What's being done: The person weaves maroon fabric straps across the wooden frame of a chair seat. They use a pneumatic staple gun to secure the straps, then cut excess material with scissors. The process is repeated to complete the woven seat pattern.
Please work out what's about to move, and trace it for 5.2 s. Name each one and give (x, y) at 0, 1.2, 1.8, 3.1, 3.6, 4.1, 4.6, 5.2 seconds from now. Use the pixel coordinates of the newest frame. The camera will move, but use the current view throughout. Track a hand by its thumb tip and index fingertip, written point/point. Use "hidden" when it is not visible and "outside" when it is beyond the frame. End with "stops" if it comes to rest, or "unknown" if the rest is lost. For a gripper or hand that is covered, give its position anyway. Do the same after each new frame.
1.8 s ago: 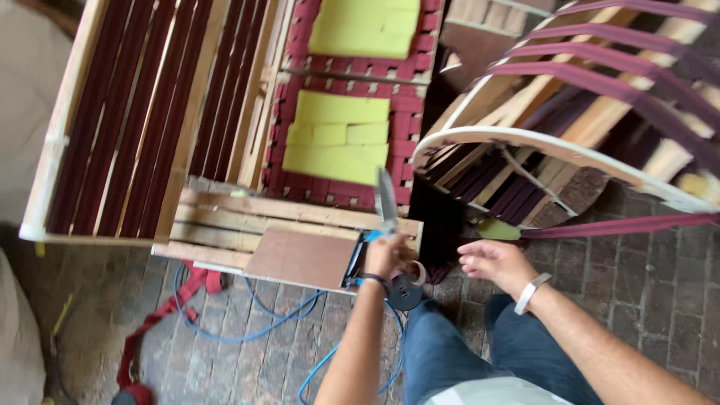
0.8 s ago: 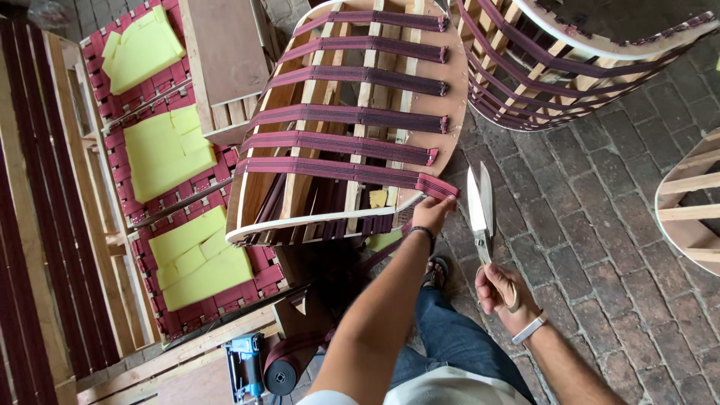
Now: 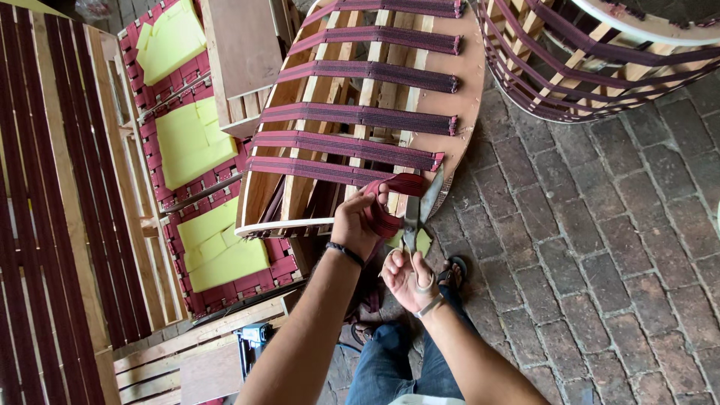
large metal scissors: (413, 228) (411, 230) (294, 300) (204, 340) (213, 365) stops
curved wooden chair frame with maroon straps: (366, 113) (366, 113) (366, 113) (366, 113) (366, 113) (374, 99) (370, 105) (379, 96)
long maroon webbing strap: (385, 208) (356, 227) (263, 331) (234, 360) stops
left hand: (372, 195)/(380, 182) (353, 229)/(360, 217) (243, 330)/(237, 317) (202, 376)/(201, 368) (268, 312)/(271, 303) (327, 253)/(331, 244) (325, 229)/(327, 222) (314, 196)/(307, 194)
right hand: (419, 255)/(402, 266) (410, 266)/(420, 281) (311, 329)/(332, 331) (214, 377)/(218, 376) (312, 216)/(311, 213) (370, 159)/(377, 101) (368, 145)/(369, 87) (371, 127)/(371, 78)

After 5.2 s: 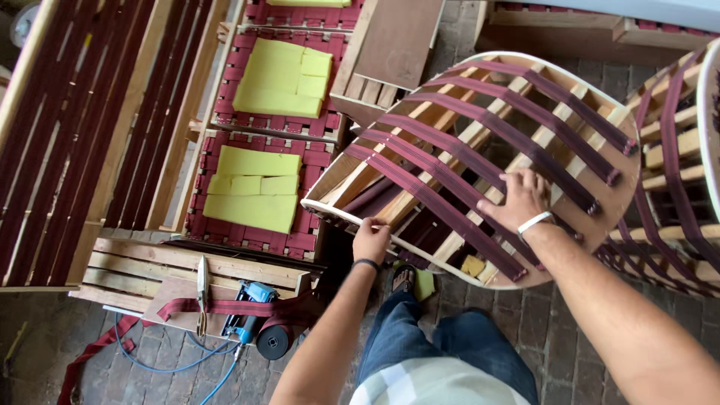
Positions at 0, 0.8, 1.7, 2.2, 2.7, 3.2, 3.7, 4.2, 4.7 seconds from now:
curved wooden chair frame with maroon straps: (481, 169) (478, 215) (523, 278) (541, 333) outside outside (529, 394) (538, 383) (601, 370)
left hand: (389, 229)/(381, 220) (422, 272)/(412, 266) (424, 269)/(421, 270) (494, 386)/(492, 386) outside outside (443, 312)/(435, 307) (423, 312)/(424, 310) outside/(417, 391)
right hand: (480, 209)/(505, 169) (506, 259)/(520, 249) (578, 391)/(588, 385) outside outside/(494, 353) (522, 383)/(535, 355) (589, 366)/(600, 354) (586, 315)/(574, 325) (653, 384)/outside

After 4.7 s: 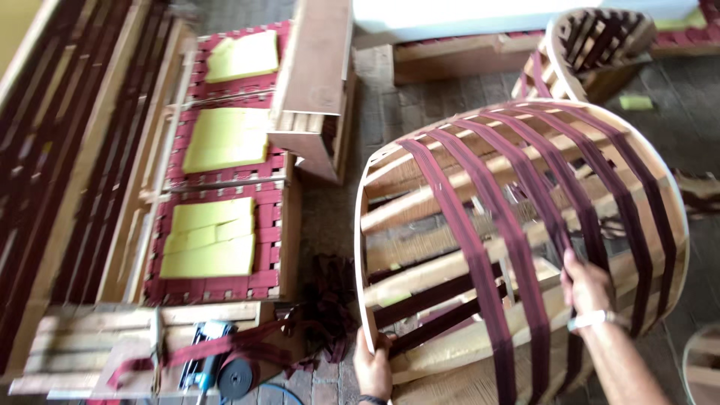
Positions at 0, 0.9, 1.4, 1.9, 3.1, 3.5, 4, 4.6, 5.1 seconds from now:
curved wooden chair frame with maroon straps: (520, 250) (557, 274) (558, 267) (580, 292) stops
blue pneumatic staple gun: (208, 353) (208, 353) (208, 353) (208, 353) (257, 320) (408, 286) (414, 320) (392, 323) (427, 340)
long maroon webbing strap: (187, 356) (187, 356) (187, 356) (187, 356) (251, 329) (385, 318) (400, 266) (344, 227) (351, 244)
left hand: (382, 340)/(378, 325) outside outside/(426, 393) (252, 351)/(249, 348) (245, 336)/(236, 332) (387, 331)/(379, 317) (369, 239)/(359, 222) (304, 187)/(282, 167) (332, 201)/(323, 186)
right hand: (565, 253)/(564, 277) (588, 401)/(583, 404) (462, 360)/(464, 325) (339, 342)/(344, 318) (321, 359)/(320, 340) (399, 323)/(400, 299) (385, 321)/(402, 313) (368, 342)/(382, 335) (415, 328)/(420, 333)

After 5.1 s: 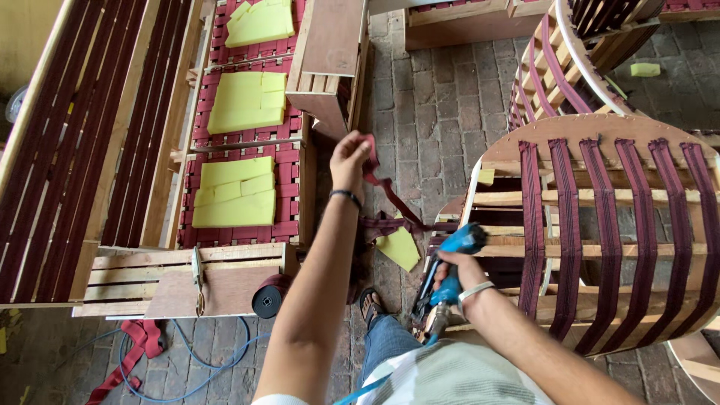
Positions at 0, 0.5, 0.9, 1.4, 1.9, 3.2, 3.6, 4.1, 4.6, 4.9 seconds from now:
blue pneumatic staple gun: (450, 268) (517, 210) (542, 210) (526, 227) (546, 161) (523, 157) (562, 190) (537, 237) (503, 278) (498, 278)
long maroon webbing strap: (382, 186) (474, 219) (469, 243) (484, 196) (494, 175) (497, 174) (498, 190) (478, 229) (479, 224) (477, 223)
left hand: (368, 144)/(359, 131) (470, 242)/(470, 235) (448, 243)/(451, 236) (482, 190)/(480, 190) (487, 180)/(480, 180) (500, 192)/(495, 182) (499, 244)/(505, 235) (477, 302)/(486, 308) (471, 306)/(479, 311) (468, 307)/(478, 309)
right hand: (441, 254)/(445, 259) (509, 201)/(487, 203) (515, 215)/(525, 208) (507, 240)/(514, 234) (528, 177)/(534, 184) (510, 167)/(514, 173) (542, 196)/(543, 195) (520, 240)/(523, 247) (490, 301)/(500, 306) (487, 300)/(497, 301)

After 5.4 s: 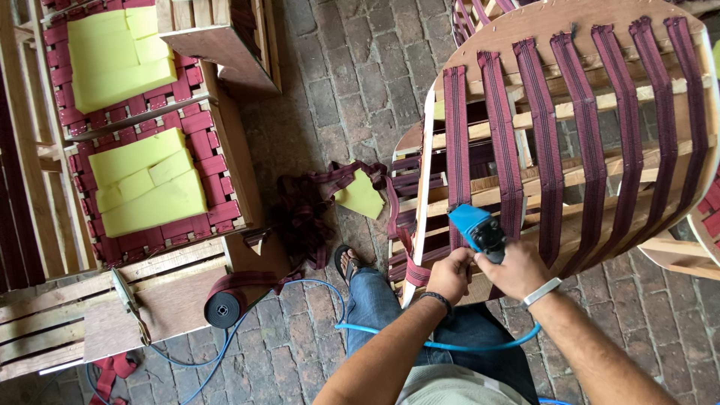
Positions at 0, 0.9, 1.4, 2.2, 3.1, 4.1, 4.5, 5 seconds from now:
curved wooden chair frame with maroon straps: (562, 146) (562, 146) (561, 154) (529, 123) (486, 86) (451, 53) (458, 65) (456, 76)
blue pneumatic staple gun: (478, 233) (483, 145) (599, 241) (562, 110) (452, 85) (418, 46) (445, 50) (413, 190)
long maroon webbing strap: (458, 163) (461, 167) (458, 172) (423, 136) (344, 86) (340, 108) (358, 106) (357, 108)
left hand: (469, 260)/(475, 263) (477, 247)/(485, 253) (470, 287)/(462, 259) (459, 222)/(455, 214) (346, 122)/(345, 117) (391, 257)/(392, 251) (394, 257)/(394, 247) (393, 244)/(388, 236)
right hand: (478, 256)/(487, 253) (476, 164)/(477, 165) (576, 242)/(577, 237) (549, 123)/(559, 124) (440, 100)/(446, 100) (411, 66)/(416, 63) (422, 71)/(429, 72) (407, 212)/(421, 212)

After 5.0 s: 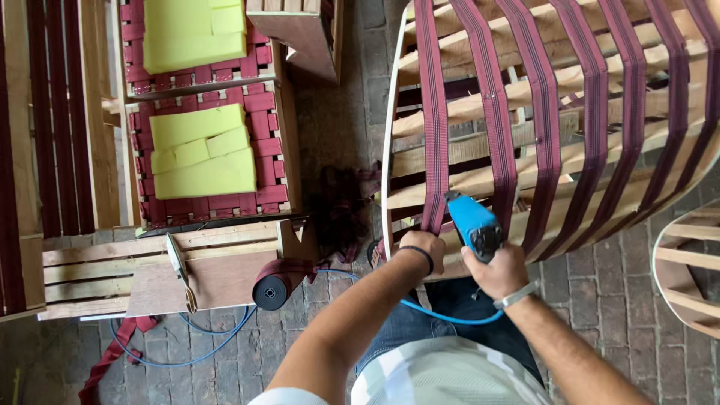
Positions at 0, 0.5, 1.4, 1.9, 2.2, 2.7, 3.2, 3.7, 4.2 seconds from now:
blue pneumatic staple gun: (474, 227) (459, 229) (471, 137) (464, 130) (450, 134) (486, 154) (460, 149) stops
long maroon webbing strap: (435, 135) (436, 133) (432, 137) (432, 140) (434, 157) (432, 115) stops
left hand: (436, 267)/(431, 257) (434, 265)/(435, 257) (441, 256)/(439, 252) (445, 254)/(443, 251) (449, 245)/(447, 244) (458, 183)/(445, 178) (441, 161)/(436, 173) (441, 165)/(434, 173) (436, 166)/(433, 174)
right hand: (464, 248)/(476, 250) (455, 248)/(462, 237) (459, 154)/(463, 158) (454, 148)/(459, 150) (441, 152)/(447, 155) (487, 149)/(464, 144) (541, 352)/(534, 345) (530, 350)/(531, 347) (596, 378)/(597, 372)

